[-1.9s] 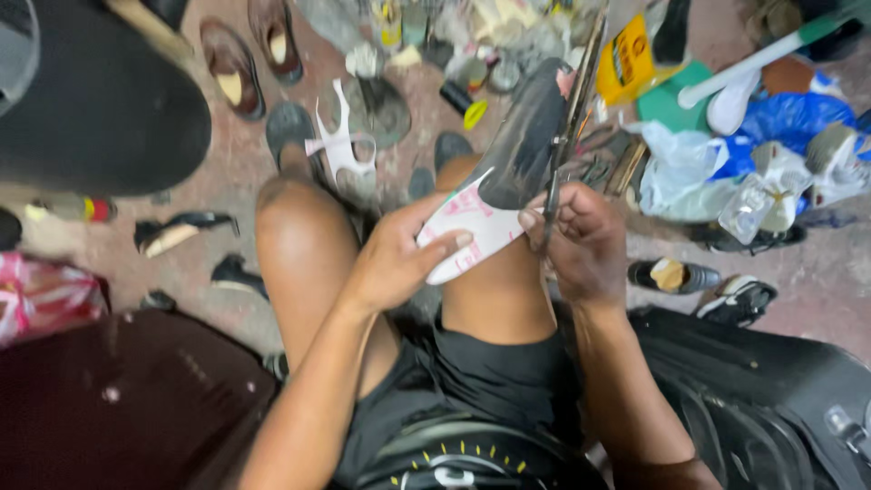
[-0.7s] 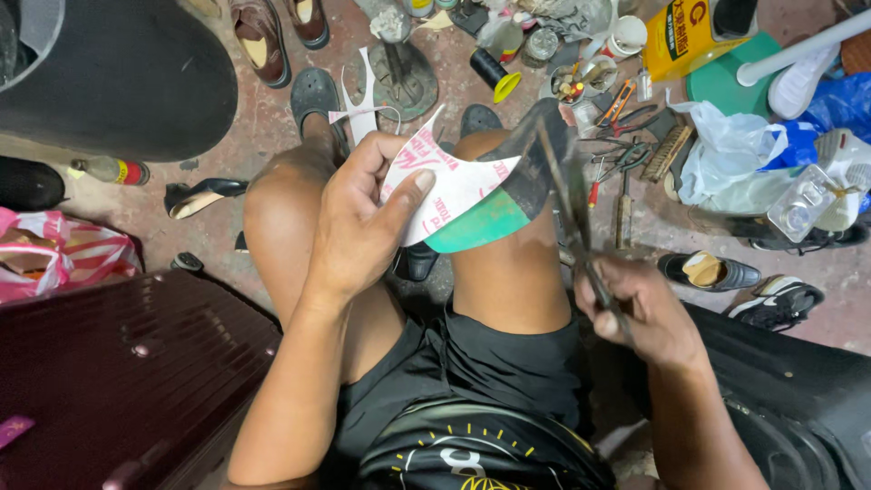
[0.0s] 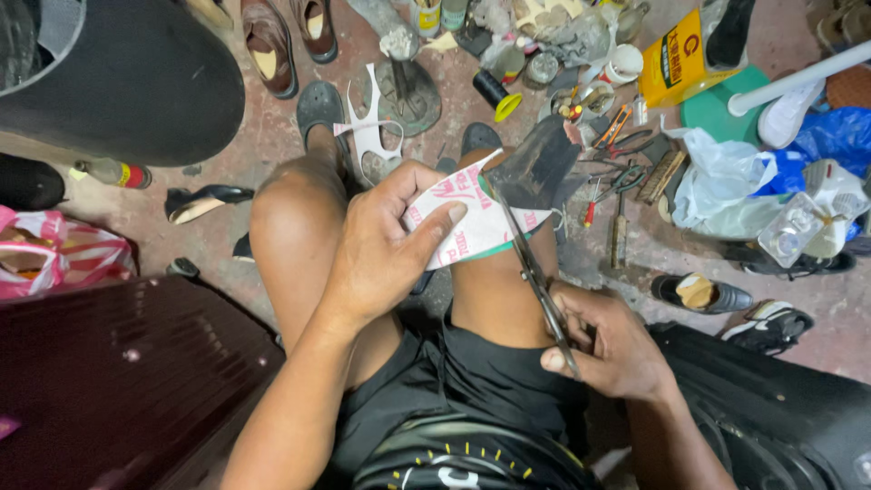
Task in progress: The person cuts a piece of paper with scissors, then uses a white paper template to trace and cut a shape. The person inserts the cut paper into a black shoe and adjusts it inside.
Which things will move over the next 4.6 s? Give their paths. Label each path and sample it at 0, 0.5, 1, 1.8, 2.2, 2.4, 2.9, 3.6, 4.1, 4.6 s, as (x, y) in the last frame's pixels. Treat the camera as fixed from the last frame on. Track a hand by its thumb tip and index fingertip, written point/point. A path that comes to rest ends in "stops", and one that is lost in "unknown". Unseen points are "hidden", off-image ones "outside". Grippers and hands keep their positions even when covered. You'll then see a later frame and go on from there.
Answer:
white heel-shaped paper piece with pink print: (465, 220) (459, 221) (453, 224) (458, 241) (465, 250) (461, 250) (465, 265) (350, 186) (328, 193) (353, 198)
left hand: (456, 210)/(448, 198) (458, 209)/(450, 202) (453, 212)/(442, 210) (464, 229)/(456, 226) (470, 243)/(462, 243) (469, 242)/(463, 243) (471, 259)/(467, 255) (342, 158)/(345, 159) (327, 153)/(304, 178) (363, 166)/(331, 196)
right hand: (542, 360)/(570, 340) (541, 363)/(572, 340) (536, 358)/(567, 349) (521, 357)/(543, 347) (519, 356)/(538, 342) (513, 352)/(537, 341) (515, 348)/(539, 339) (577, 256)/(566, 276) (569, 238)/(556, 255) (622, 221)/(597, 232)

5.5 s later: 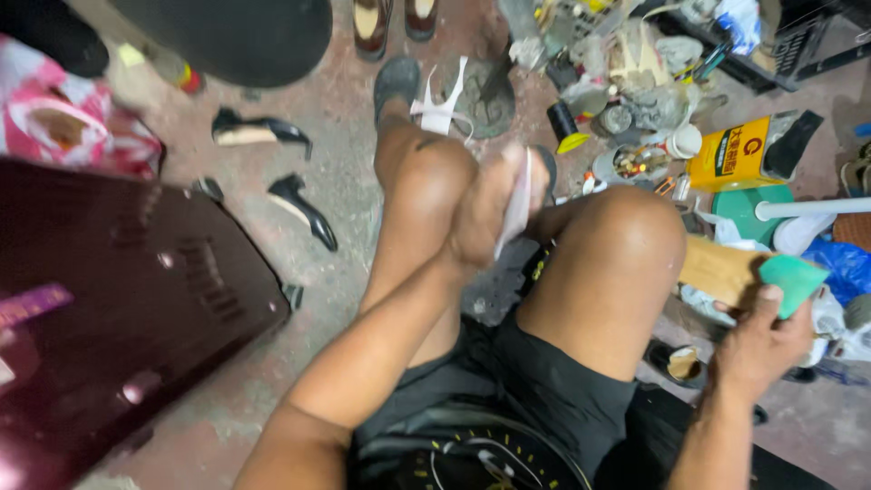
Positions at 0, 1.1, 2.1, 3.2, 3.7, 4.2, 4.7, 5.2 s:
white heel-shaped paper piece with pink print: (517, 201) (584, 124) (604, 73) (576, 53) (557, 112) (545, 134) (522, 168) (583, 92)
white paper sheet with cut-out holes: (438, 116) (440, 116) (454, 22) (496, 78) (507, 92) (505, 121) (491, 163) (532, 102)
left hand: (523, 165)/(531, 196) (440, 115)/(451, 121) (482, 32)/(463, 48) (526, 129)/(539, 107) (505, 131)/(545, 106) (527, 134)/(545, 148) (510, 170)/(522, 164) (503, 102)/(521, 100)
right hand: (767, 293)/(762, 279) (631, 127)/(618, 134) (625, 115)/(646, 72) (601, 95)/(619, 60) (612, 105)/(616, 72) (592, 120)/(599, 97) (561, 156)/(559, 132) (624, 95)/(621, 81)

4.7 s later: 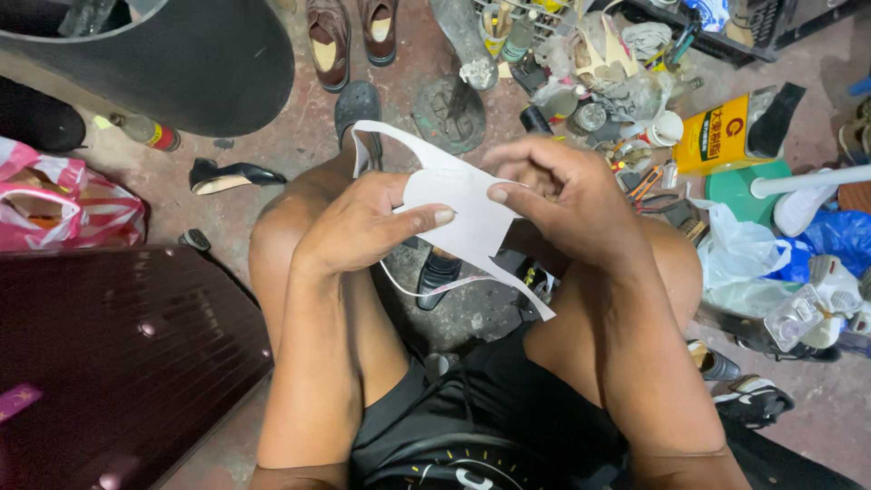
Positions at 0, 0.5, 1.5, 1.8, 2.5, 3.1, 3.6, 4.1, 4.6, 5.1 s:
white heel-shaped paper piece with pink print: (460, 211) (513, 125) (543, 113) (506, 111) (468, 130) (476, 141) (472, 167) (469, 172) (465, 156) (473, 159)
white paper sheet with cut-out holes: (446, 197) (478, 128) (475, 127) (466, 125) (445, 141) (459, 163) (454, 184) (460, 182) (451, 162) (460, 169)
left hand: (445, 216)/(460, 206) (434, 147)/(455, 139) (458, 147)/(482, 128) (458, 149)/(487, 126) (420, 145)/(442, 128) (429, 153)/(453, 127) (434, 162)/(462, 140) (459, 179)/(465, 149) (444, 159)/(457, 128) (452, 165)/(466, 137)
right hand: (497, 195)/(491, 170) (553, 125)/(549, 110) (575, 124)/(580, 101) (533, 141)/(545, 107) (502, 165)/(513, 127) (509, 170)/(516, 123) (510, 173)/(500, 133) (503, 180)/(497, 144) (523, 154)/(517, 135) (496, 173)/(507, 175)

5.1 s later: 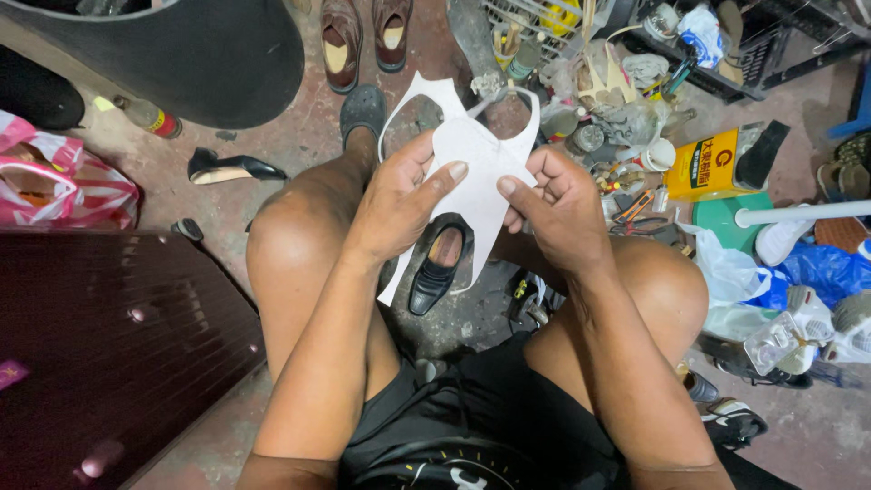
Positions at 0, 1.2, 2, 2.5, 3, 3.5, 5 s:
white heel-shaped paper piece with pink print: (482, 166) (475, 189) (491, 186) (511, 175) (603, 151) (523, 168) (504, 180)
white paper sheet with cut-out holes: (468, 174) (455, 186) (471, 183) (481, 176) (575, 143) (497, 166) (492, 178)
left hand: (462, 169)/(476, 144) (429, 159)/(464, 167) (450, 167)/(474, 153) (391, 132)/(468, 135) (405, 124)/(419, 90) (486, 188)/(497, 152) (502, 221)/(503, 164)
right hand: (503, 181)/(513, 184) (507, 186)/(517, 160) (525, 180)/(502, 158) (537, 164)/(519, 156) (620, 150)/(595, 108) (552, 164)/(552, 153) (537, 181)/(555, 137)

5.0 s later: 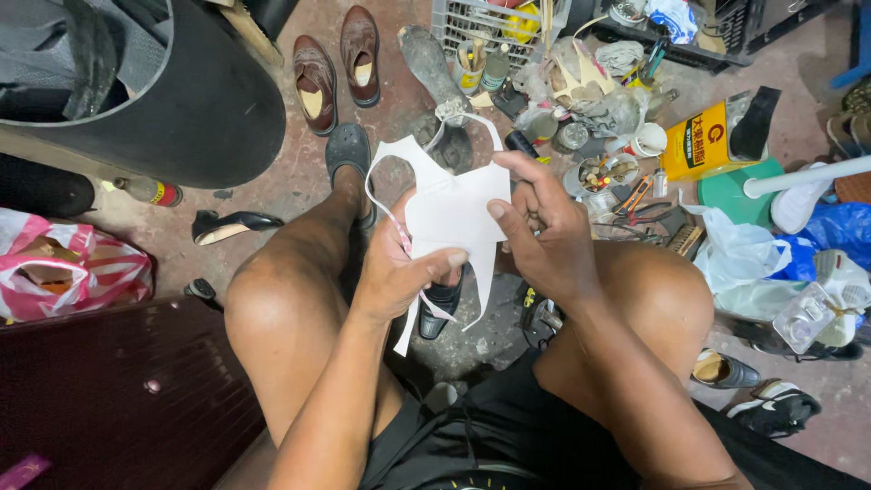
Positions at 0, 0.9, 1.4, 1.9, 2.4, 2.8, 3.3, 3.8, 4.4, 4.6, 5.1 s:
white heel-shaped paper piece with pink print: (459, 211) (458, 207) (477, 205) (477, 209) (483, 209) (479, 211) (484, 208) (475, 213) (477, 218) (478, 214) (485, 198)
white paper sheet with cut-out holes: (446, 211) (444, 207) (455, 206) (456, 208) (460, 210) (458, 210) (458, 209) (454, 210) (456, 217) (458, 211) (467, 200)
left hand: (461, 254)/(457, 196) (433, 219)/(432, 181) (451, 223)/(451, 184) (450, 228)/(448, 181) (428, 211)/(447, 182) (425, 208)/(450, 181) (430, 210)/(444, 180) (423, 207)/(446, 185) (419, 218)/(452, 194) (421, 207)/(442, 183) (464, 211)/(465, 182)
right hand: (493, 207)/(501, 161) (487, 214)/(493, 193) (490, 208)/(485, 197) (496, 210)/(489, 199) (498, 211)/(491, 204) (495, 210)/(487, 201) (496, 209)/(489, 196) (493, 211)/(485, 196) (498, 215)/(487, 198) (499, 217)/(495, 205) (512, 201)/(502, 183)

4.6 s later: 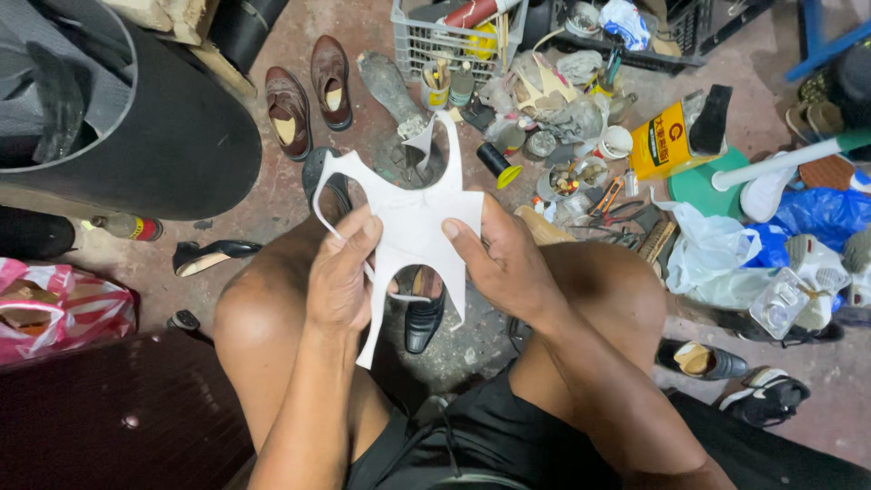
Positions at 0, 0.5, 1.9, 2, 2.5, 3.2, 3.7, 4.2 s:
white heel-shaped paper piece with pink print: (430, 226) (430, 210) (348, 164) (331, 170) (351, 207) (459, 216) (447, 204) (483, 193)
white paper sheet with cut-out holes: (411, 225) (412, 213) (315, 180) (301, 187) (321, 211) (433, 210) (418, 200) (452, 197)
left hand: (373, 223)/(396, 199) (410, 223)/(412, 197) (331, 196)/(332, 179) (317, 194)/(319, 172) (321, 238)/(330, 208) (377, 228)/(390, 196) (385, 224)/(390, 187) (403, 201)/(427, 195)
right hand: (449, 227)/(447, 216) (452, 211)/(443, 194) (503, 252)/(501, 226) (505, 248)/(504, 225) (490, 265)/(530, 208) (482, 218)/(488, 212) (443, 209)/(466, 199) (482, 210)/(496, 199)

